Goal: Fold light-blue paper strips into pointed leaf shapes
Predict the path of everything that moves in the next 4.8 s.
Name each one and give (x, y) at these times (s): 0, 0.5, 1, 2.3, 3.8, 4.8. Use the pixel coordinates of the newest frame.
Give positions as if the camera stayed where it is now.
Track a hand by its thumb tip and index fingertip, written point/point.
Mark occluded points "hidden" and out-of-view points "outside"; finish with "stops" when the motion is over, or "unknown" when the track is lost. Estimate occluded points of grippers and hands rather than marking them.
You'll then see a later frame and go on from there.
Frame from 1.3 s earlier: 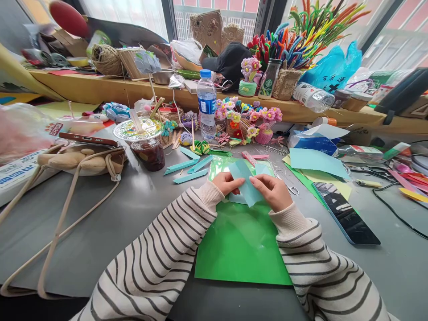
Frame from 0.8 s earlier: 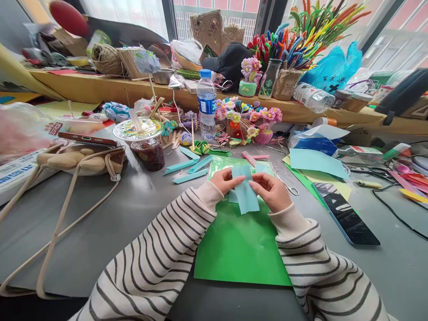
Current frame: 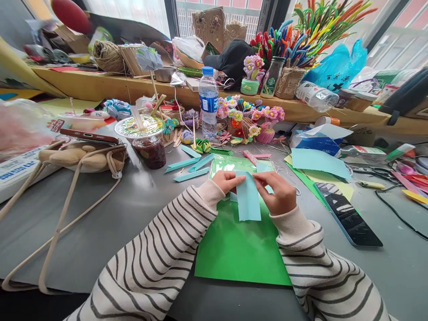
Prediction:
left hand: (249, 177)/(246, 183) (247, 174)/(244, 181) (246, 174)/(240, 184) (248, 178)/(248, 177) (249, 182)/(240, 165) (251, 186)/(244, 167)

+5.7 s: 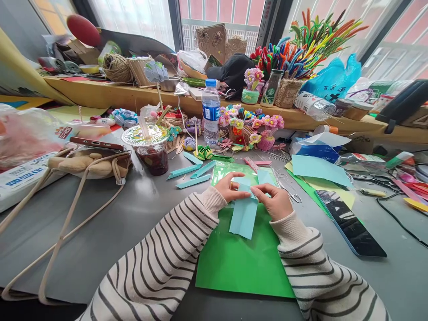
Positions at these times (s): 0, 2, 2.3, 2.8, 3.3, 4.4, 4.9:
light-blue paper strip: (245, 210) (246, 209) (246, 208) (244, 214) (250, 175) (242, 175) (246, 175)
left hand: (252, 195)/(245, 176) (252, 196)/(247, 179) (252, 195)/(247, 178) (253, 202)/(250, 183) (247, 181)/(238, 172) (249, 188)/(239, 177) (247, 184)/(236, 173)
right hand: (252, 189)/(251, 192) (257, 186)/(258, 200) (251, 189)/(257, 200) (250, 190)/(253, 198) (267, 178)/(268, 182) (249, 191)/(252, 196) (250, 190)/(251, 198)

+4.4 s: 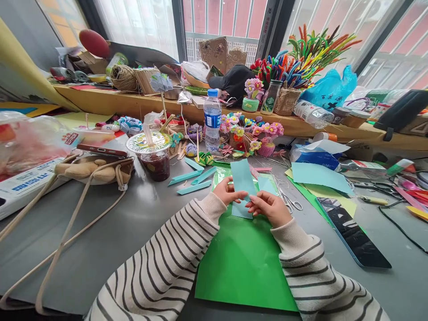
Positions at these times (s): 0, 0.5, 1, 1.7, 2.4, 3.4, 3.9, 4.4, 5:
light-blue paper strip: (243, 182) (247, 182) (246, 183) (253, 181) stops
right hand: (250, 198)/(253, 203) (251, 197)/(252, 205) (254, 203)/(246, 198) (252, 200)/(249, 196) (253, 193)/(252, 195) (253, 195)/(259, 186) (252, 192)/(254, 198) (251, 194)/(254, 198) (253, 192)/(256, 202)

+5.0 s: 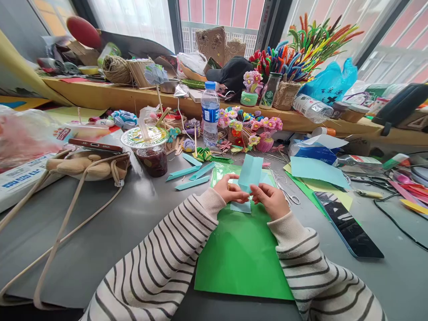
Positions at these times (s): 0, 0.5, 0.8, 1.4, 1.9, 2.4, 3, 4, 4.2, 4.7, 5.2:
light-blue paper strip: (250, 174) (258, 176) (259, 177) (259, 176) (257, 177) (257, 176) (253, 173) (257, 177) (257, 179) (254, 180) (252, 183)
left hand: (250, 196)/(240, 179) (252, 202)/(244, 182) (251, 196)/(243, 180) (252, 195)/(245, 180) (251, 197)/(244, 180) (252, 197)/(244, 181) (250, 195)/(238, 180) (252, 199)/(245, 182) (251, 200)/(244, 183) (249, 190)/(241, 177) (247, 186)/(238, 175)
right hand: (251, 186)/(254, 197) (251, 187)/(255, 194) (250, 187)/(255, 197) (251, 185)/(257, 197) (251, 188)/(257, 200) (250, 188)/(258, 200) (250, 190)/(256, 200) (249, 189)/(253, 199) (250, 189)/(257, 200) (249, 190)/(255, 200) (246, 195)/(251, 203)

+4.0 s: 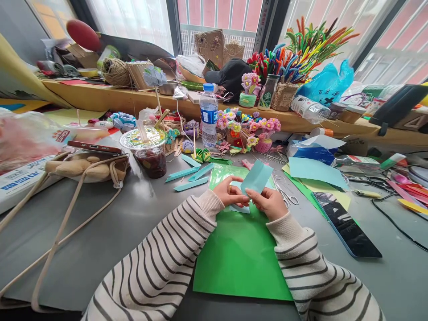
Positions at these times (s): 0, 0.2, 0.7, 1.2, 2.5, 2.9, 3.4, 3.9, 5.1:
light-blue paper strip: (255, 178) (255, 180) (252, 181) (250, 184) (246, 205) (245, 206) (245, 206) (244, 207) (242, 208)
left hand: (250, 200)/(244, 183) (249, 201)/(243, 184) (247, 191)/(239, 178) (245, 187)/(236, 176) (243, 183)/(241, 187) (245, 182)/(239, 189) (245, 185)/(239, 189) (245, 185)/(238, 189) (246, 189)/(242, 190)
right hand: (247, 190)/(252, 200) (248, 190)/(255, 201) (247, 191)/(253, 201) (245, 196)/(249, 204) (254, 192)/(245, 188) (252, 195)/(244, 190) (251, 195)/(243, 191) (250, 196)/(243, 192) (248, 194)/(248, 197)

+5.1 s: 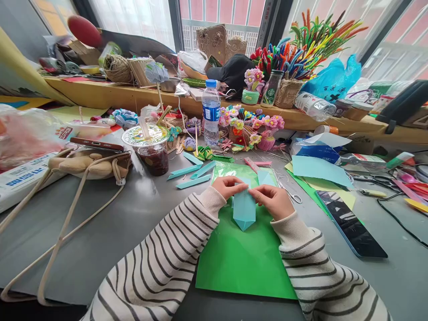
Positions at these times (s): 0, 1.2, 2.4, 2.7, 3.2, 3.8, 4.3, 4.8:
left hand: (249, 186)/(244, 188) (252, 194)/(251, 192) (253, 196)/(250, 197) stops
right hand: (251, 191)/(251, 195) (254, 187)/(253, 192) (252, 188)/(255, 197) (251, 188)/(260, 200) (251, 188)/(254, 196) (254, 188)/(252, 192) stops

